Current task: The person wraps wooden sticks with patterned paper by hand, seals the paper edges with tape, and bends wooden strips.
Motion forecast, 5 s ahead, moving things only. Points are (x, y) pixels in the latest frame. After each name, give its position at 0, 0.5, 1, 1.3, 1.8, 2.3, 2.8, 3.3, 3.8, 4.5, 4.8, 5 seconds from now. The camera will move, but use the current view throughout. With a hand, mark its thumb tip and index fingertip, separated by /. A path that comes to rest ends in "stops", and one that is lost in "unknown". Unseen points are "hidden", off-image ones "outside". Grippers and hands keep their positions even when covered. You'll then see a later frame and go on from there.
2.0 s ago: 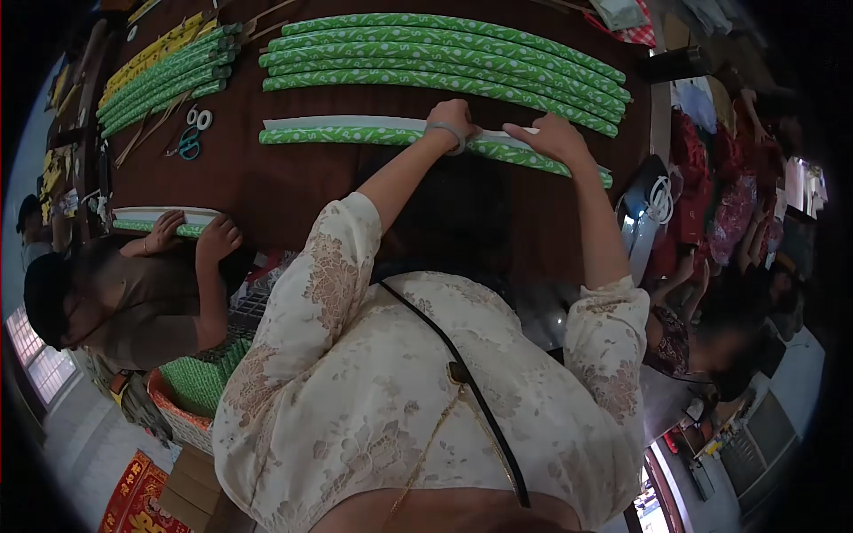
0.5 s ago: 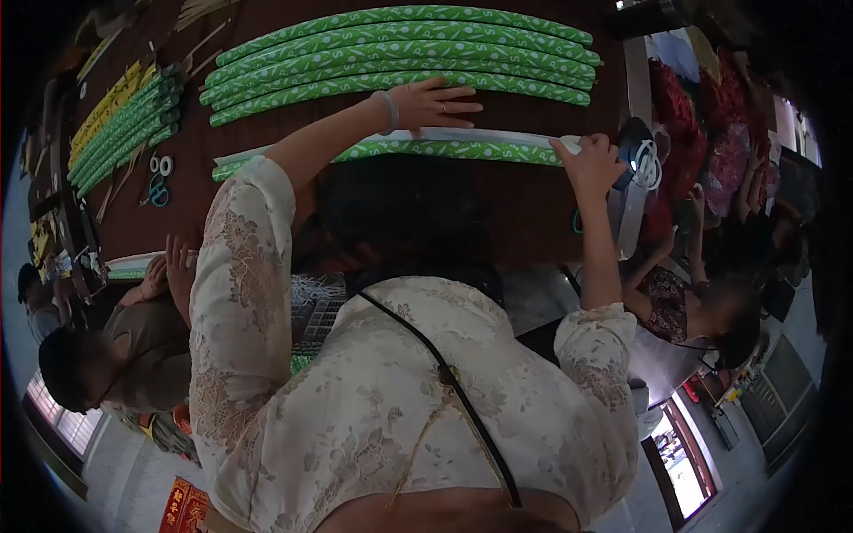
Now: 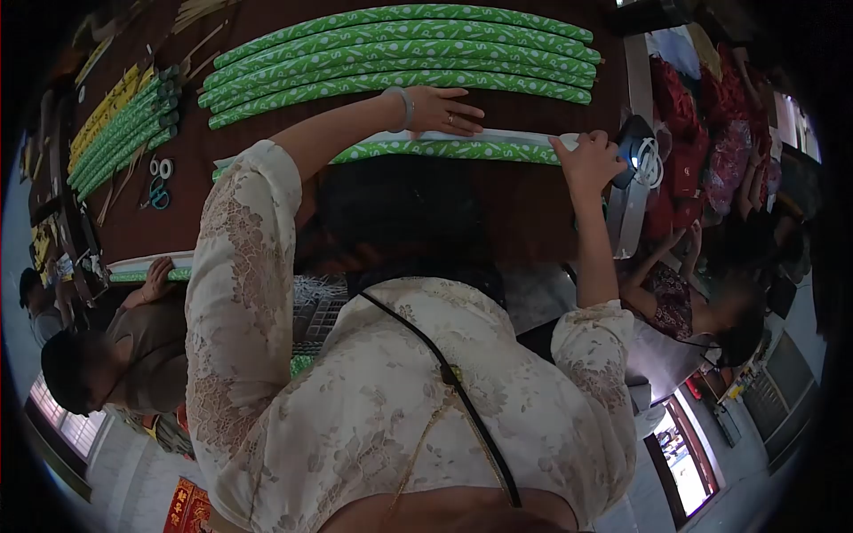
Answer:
green patterned paper roll with white edge: (413, 145) (413, 144) (412, 144) (410, 145) (405, 143) (385, 144) (374, 127) (365, 123) (371, 130) (414, 144) (420, 148) (422, 149)
left hand: (409, 139)/(473, 138) (407, 136)/(469, 138) (410, 136)/(467, 138) (415, 136)/(464, 138) (373, 135)/(399, 129) (392, 154)/(407, 147) (383, 185)/(392, 181) (387, 233)/(396, 227) (422, 216)/(421, 204) (529, 171)/(535, 143) stops

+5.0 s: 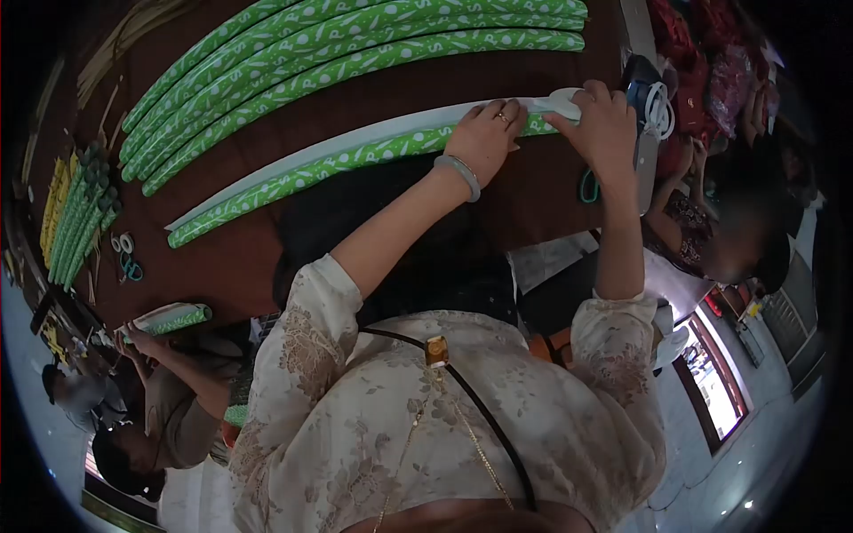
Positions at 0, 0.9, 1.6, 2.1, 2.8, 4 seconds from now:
green patterned paper roll with white edge: (380, 148) (391, 145) (385, 146) (379, 147) (386, 138) (383, 127)
large white tape roll: (566, 103) (610, 113) (608, 107) (606, 107) (609, 95) (593, 77)
teal-handled scissors: (589, 184) (589, 184) (589, 184) (589, 184) (589, 184) (609, 157)
left hand: (512, 145)/(523, 111) (535, 135)/(535, 101) (551, 136)/(546, 98) (564, 136)/(557, 100) (594, 108)/(582, 91) (590, 89)/(566, 91)
right hand: (554, 116)/(580, 103) (599, 110)/(627, 113) (593, 101)/(628, 103) (590, 100)/(623, 105) (630, 127)/(647, 119) (605, 162)/(615, 162)

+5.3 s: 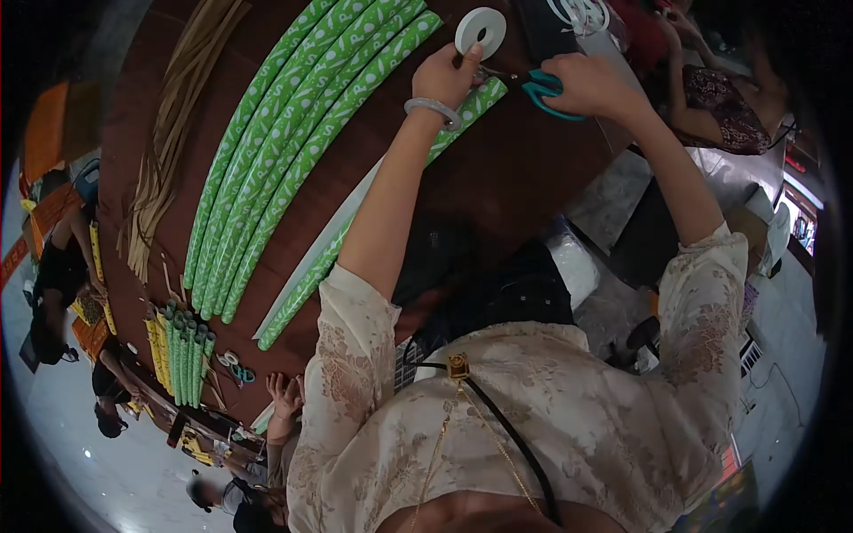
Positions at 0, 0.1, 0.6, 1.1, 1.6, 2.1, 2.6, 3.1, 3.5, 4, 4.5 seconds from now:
large white tape roll: (481, 32) (482, 32) (480, 34) (473, 31) outside (500, 9) stops
teal-handled scissors: (533, 87) (533, 86) (533, 87) (569, 97) (595, 108) (603, 114) stops
white plastic-covered stool: (572, 266) (572, 266) (572, 266) (572, 266) (572, 266) (572, 266) hidden hidden hidden hidden (537, 291)
left hand: (480, 48)/(473, 56) (481, 48)/(473, 57) (478, 49)/(474, 58) (472, 45)/(470, 58) (477, 23)/outside (425, 84)/(424, 56) (336, 358)/(318, 360) (342, 344)/(325, 348) (343, 345)/(326, 349) (344, 345)/(325, 351) (375, 343)/(339, 331)
right hand: (550, 94)/(551, 76) (549, 94)/(551, 76) (549, 94)/(554, 79) (567, 111)/(580, 94) (596, 124)/(613, 111) (573, 147)/(576, 137) (522, 501)/outside (357, 507)/outside (336, 520)/outside (340, 494)/(352, 505) (535, 283)/(539, 277)

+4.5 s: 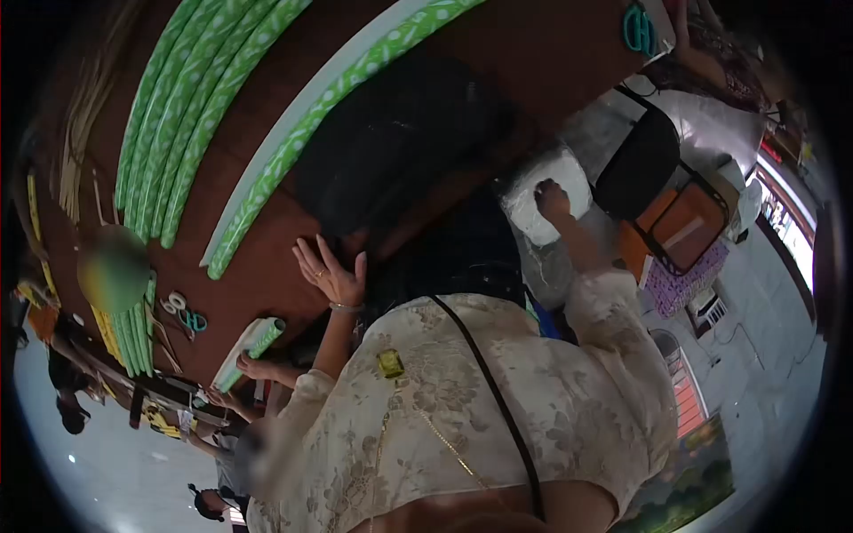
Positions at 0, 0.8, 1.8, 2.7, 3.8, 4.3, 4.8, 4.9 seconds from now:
right hand: (536, 194)/(539, 189) (498, 159)/(501, 155) (569, 145)/(567, 136) (556, 87)/(549, 77) (553, 76)/(549, 64) stops

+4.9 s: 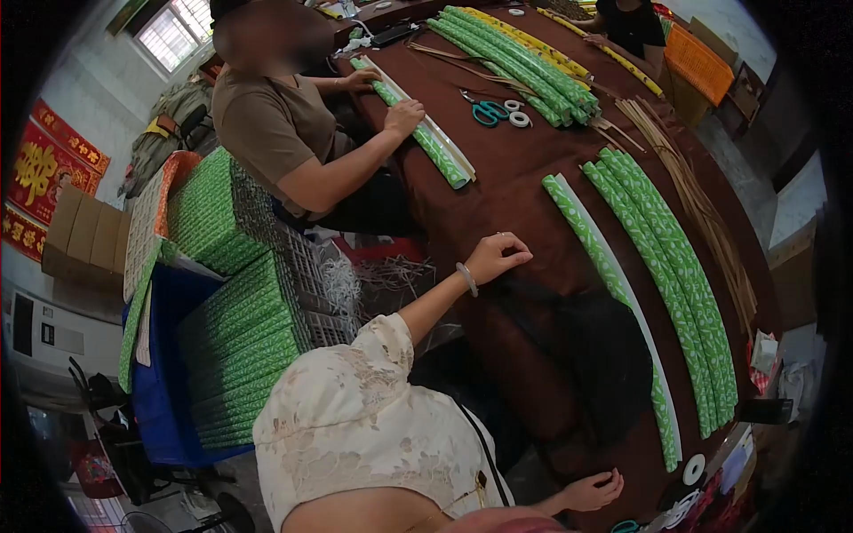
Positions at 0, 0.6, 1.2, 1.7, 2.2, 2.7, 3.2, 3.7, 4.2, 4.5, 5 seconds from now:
left hand: (527, 258)/(525, 254) (528, 258)/(525, 255) (529, 258)/(526, 255) (527, 258)/(525, 255) (527, 259)/(526, 255) (528, 258)/(525, 255) (528, 259)/(526, 255) (532, 242)/(535, 239) (401, 512)/(435, 526) (378, 486)/(415, 505) (406, 470)/(442, 491)

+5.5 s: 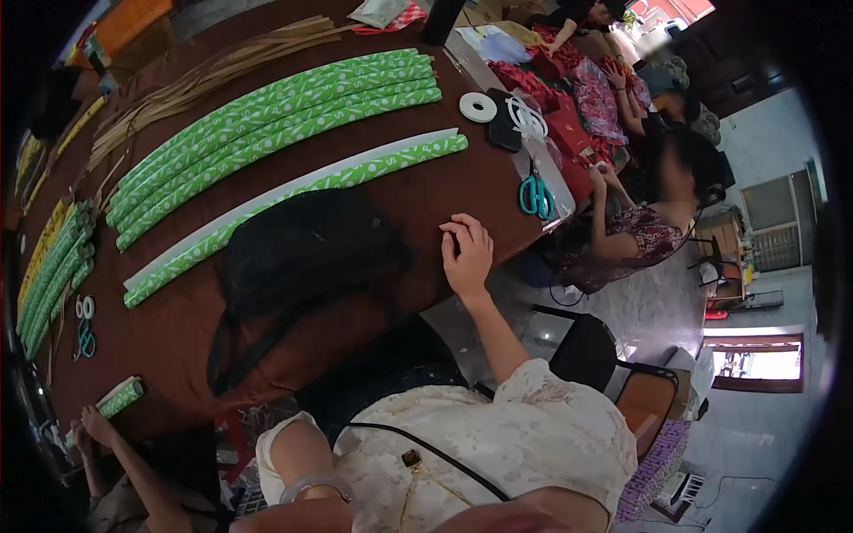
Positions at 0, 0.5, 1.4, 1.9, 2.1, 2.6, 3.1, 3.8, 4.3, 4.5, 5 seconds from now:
green patterned paper roll with white edge: (284, 195) (284, 195) (284, 195) (285, 185) (289, 179) (302, 170) (296, 174) (298, 180) (300, 177) (296, 183) (296, 185)
left hand: outside outside outside (185, 270)/(172, 252) (199, 268)/(187, 246) (212, 254)/(202, 236) (120, 276)/(113, 275) (135, 283)/(132, 276) stops
right hand: (451, 235)/(450, 228) (451, 236)/(451, 228) (449, 235)/(447, 227) (426, 183)/(425, 172) (379, 174)/(375, 155) (391, 171)/(386, 150) (394, 176)/(375, 152) (140, 284)/(138, 279) stops

